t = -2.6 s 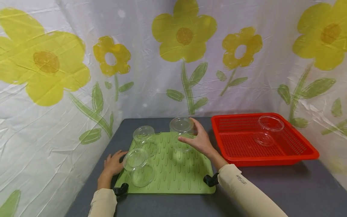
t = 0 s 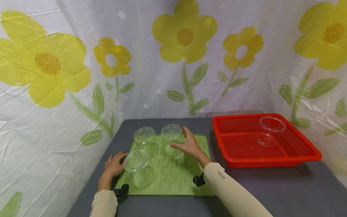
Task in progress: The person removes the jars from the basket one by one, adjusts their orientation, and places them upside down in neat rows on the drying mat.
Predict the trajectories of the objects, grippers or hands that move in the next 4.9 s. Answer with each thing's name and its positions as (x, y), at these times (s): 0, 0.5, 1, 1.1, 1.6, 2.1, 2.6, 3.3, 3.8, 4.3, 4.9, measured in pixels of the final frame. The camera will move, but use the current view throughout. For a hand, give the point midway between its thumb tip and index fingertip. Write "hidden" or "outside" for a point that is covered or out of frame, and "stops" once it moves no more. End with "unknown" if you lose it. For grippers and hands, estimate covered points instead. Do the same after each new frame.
right hand: (174, 134) (181, 125) (204, 115) (209, 115) (227, 114) (252, 111) (273, 114) (275, 120) (273, 122) stops

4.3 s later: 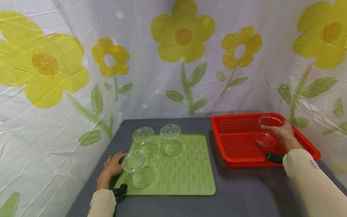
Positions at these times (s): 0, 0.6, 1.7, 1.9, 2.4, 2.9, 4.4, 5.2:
clear plastic jar: (268, 131) (267, 131) (261, 123) (258, 122) (250, 116) (237, 113) (216, 121) (204, 129)
right hand: (272, 124) (271, 124) (258, 116) (257, 113) (251, 107) (238, 104) (216, 112) (203, 121)

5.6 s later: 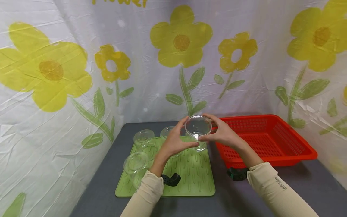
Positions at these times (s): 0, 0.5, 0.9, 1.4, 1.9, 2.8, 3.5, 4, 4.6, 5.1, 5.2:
clear plastic jar: (198, 132) (198, 132) (196, 132) (194, 129) (196, 129) (197, 137) (196, 139) (196, 137) (195, 136) (195, 139) (195, 139)
left hand: (191, 129) (191, 129) (188, 129) (185, 127) (184, 125) (189, 131) (188, 133) (183, 131) (182, 130) (187, 134) (189, 136)
right hand: (197, 126) (197, 126) (199, 126) (198, 128) (199, 129) (196, 140) (196, 140) (202, 131) (201, 130) (199, 134) (198, 135)

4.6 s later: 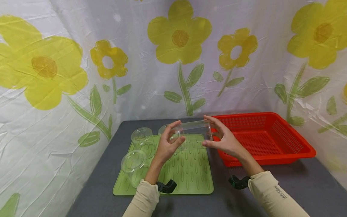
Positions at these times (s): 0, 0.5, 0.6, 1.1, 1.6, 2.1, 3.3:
left hand: (180, 129) (186, 132) (187, 134) (193, 141) (192, 140) (187, 135) (158, 119)
right hand: (200, 129) (197, 132) (196, 133) (192, 137) (193, 135) (199, 128) (194, 126)

